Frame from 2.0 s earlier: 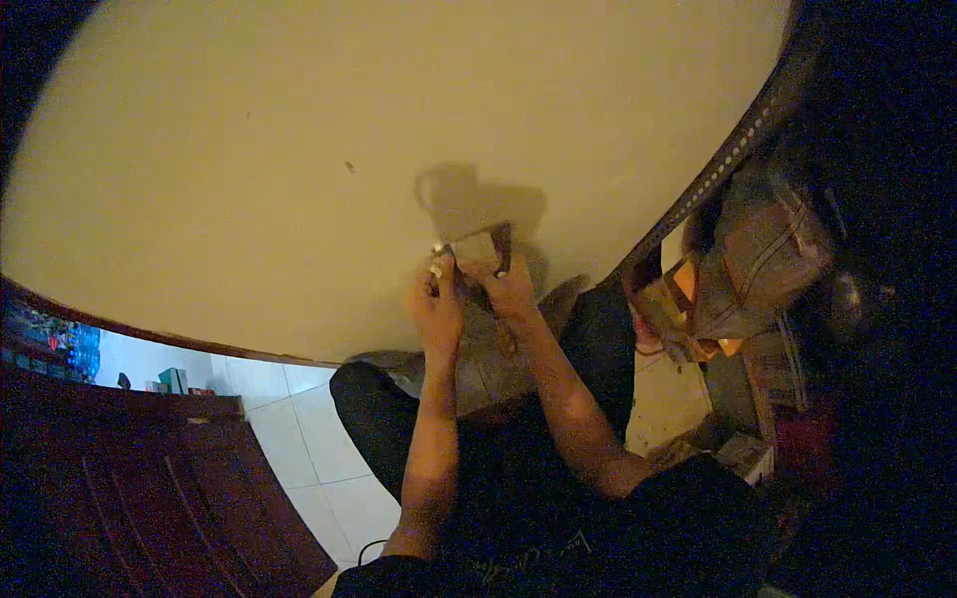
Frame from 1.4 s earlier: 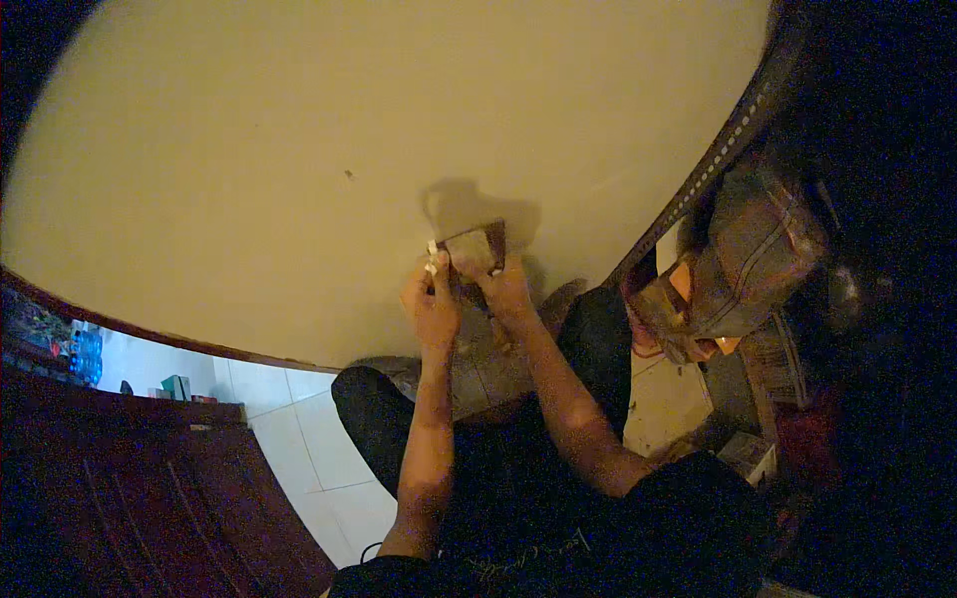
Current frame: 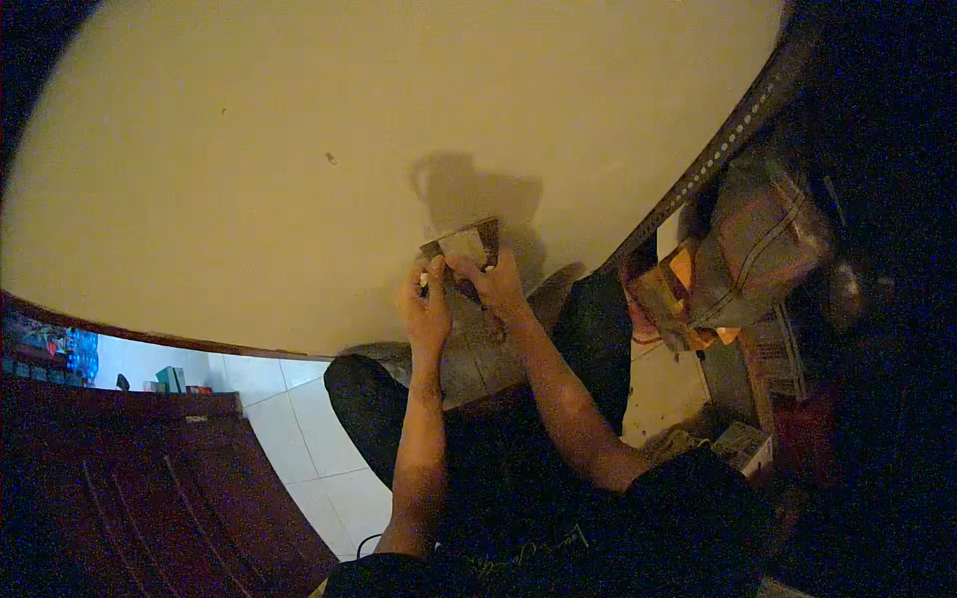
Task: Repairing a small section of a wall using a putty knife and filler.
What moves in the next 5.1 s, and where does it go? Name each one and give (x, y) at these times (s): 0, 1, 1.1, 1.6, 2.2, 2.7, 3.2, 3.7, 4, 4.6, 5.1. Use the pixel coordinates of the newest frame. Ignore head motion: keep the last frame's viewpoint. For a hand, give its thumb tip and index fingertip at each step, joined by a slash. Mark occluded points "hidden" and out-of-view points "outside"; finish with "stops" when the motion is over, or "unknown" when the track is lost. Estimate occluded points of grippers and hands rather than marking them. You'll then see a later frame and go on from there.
right hand: (447, 270)/(466, 261) (451, 262)/(468, 248) (453, 260)/(469, 245) (452, 266)/(464, 249) (445, 257)/(466, 250) (440, 253)/(458, 244) (447, 259)/(467, 253) (439, 269)/(459, 260) (443, 279)/(463, 265) (439, 274)/(459, 255) (441, 269)/(457, 256)

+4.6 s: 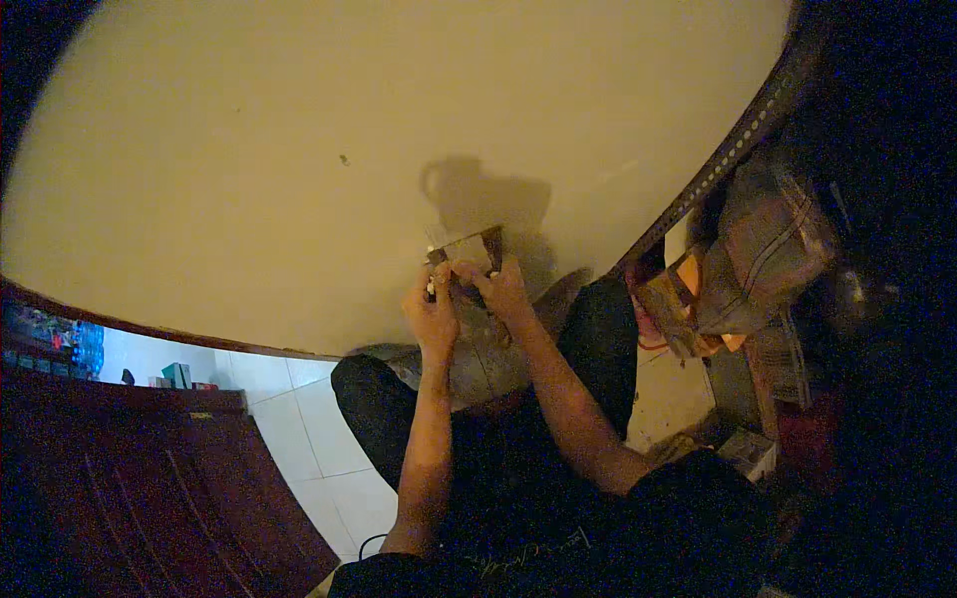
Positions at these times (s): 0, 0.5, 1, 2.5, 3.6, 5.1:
wide metal putty knife: (473, 262) (479, 259) (479, 262) (488, 275) (478, 272) (477, 261)
left hand: (446, 269)/(441, 266) (448, 263)/(453, 268) (448, 262)/(453, 266) (474, 299)/(461, 284) (445, 271)/(444, 278) (442, 260)/(447, 265)
right hand: (456, 275)/(476, 258) (459, 271)/(474, 258) (462, 266)/(474, 253) (479, 288)/(495, 271) (458, 282)/(482, 269) (458, 265)/(474, 253)

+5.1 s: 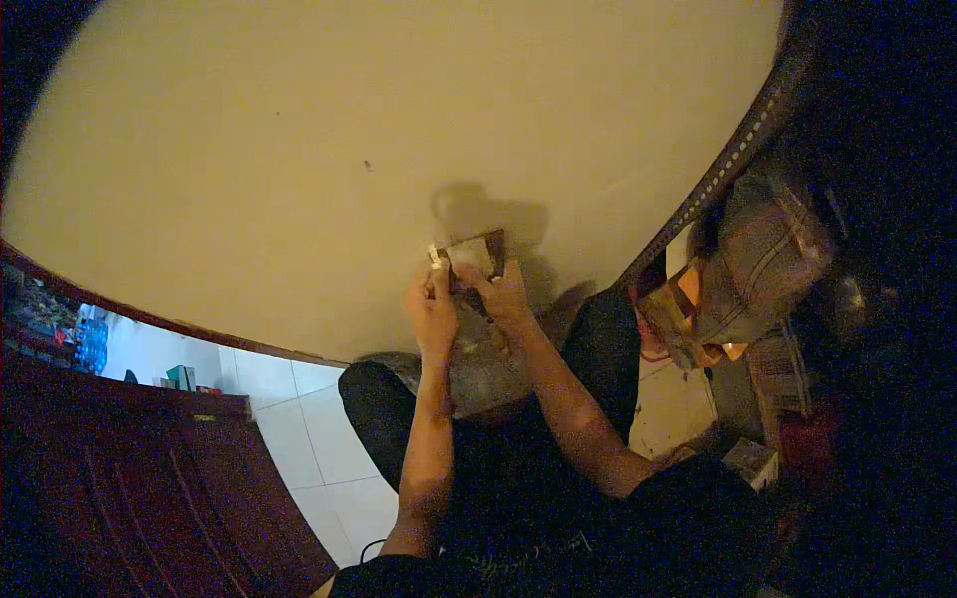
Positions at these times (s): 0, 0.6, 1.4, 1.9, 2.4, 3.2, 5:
wide metal putty knife: (476, 265) (470, 254) (473, 251) (475, 249) (470, 245) (463, 236) (467, 229)
left hand: (441, 263)/(446, 268) (434, 256)/(439, 271) (432, 246)/(439, 262) (438, 246)/(443, 265) (435, 237)/(443, 256) (420, 233)/(430, 250) (422, 219)/(436, 225)
right hand: (457, 269)/(472, 259) (453, 265)/(478, 258) (453, 259)/(477, 249) (457, 265)/(469, 256) (456, 251)/(478, 247) (444, 246)/(467, 243) (453, 237)/(467, 235)

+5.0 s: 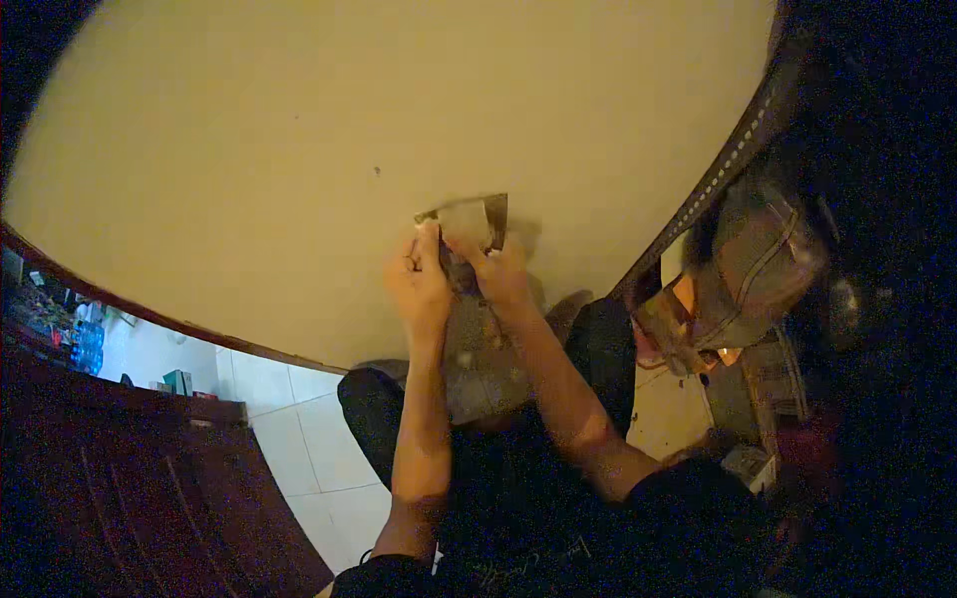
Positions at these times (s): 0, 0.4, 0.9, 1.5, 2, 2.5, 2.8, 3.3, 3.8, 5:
wide metal putty knife: (468, 236) (475, 243) (471, 238) (480, 266) (491, 284) (477, 264) (476, 258) stops
left hand: (426, 225)/(439, 232) (436, 233)/(445, 247) (429, 228)/(441, 240) (441, 266)/(445, 275) (449, 324)/(448, 313) (455, 268)/(464, 272) (449, 264)/(466, 269) (439, 249)/(453, 257) (443, 245)/(457, 266) (439, 247)/(456, 267)
right hand: (454, 244)/(467, 243) (459, 249)/(475, 243) (458, 231)/(467, 235) (462, 271)/(479, 272) (473, 291)/(489, 284) (462, 266)/(468, 264) (460, 265)/(472, 264) (456, 260)/(475, 256) (458, 253)/(471, 256) (456, 257)/(471, 248)

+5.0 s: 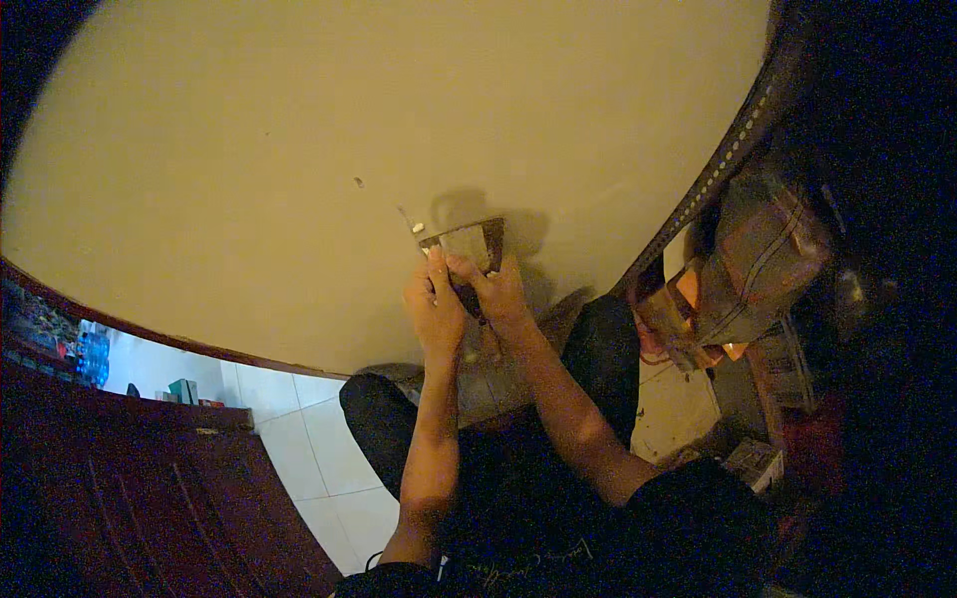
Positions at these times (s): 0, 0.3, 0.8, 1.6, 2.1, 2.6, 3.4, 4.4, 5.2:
wide metal putty knife: (468, 257) (469, 260) (468, 266) (469, 262) (467, 256) (466, 247) (465, 251) (465, 250) (458, 232)
left hand: (431, 253)/(450, 272) (437, 255)/(452, 275) (439, 262)/(451, 273) (441, 256)/(452, 276) (440, 254)/(447, 265) (434, 244)/(446, 262) (432, 243)/(444, 263) (435, 238)/(450, 264) (424, 225)/(441, 240)
right hand: (450, 262)/(466, 251) (452, 265)/(466, 256) (454, 268)/(462, 261) (458, 263)/(459, 263) (456, 263)/(473, 255) (447, 265)/(468, 248) (450, 251)/(470, 239) (454, 249)/(465, 246) (440, 236)/(456, 237)

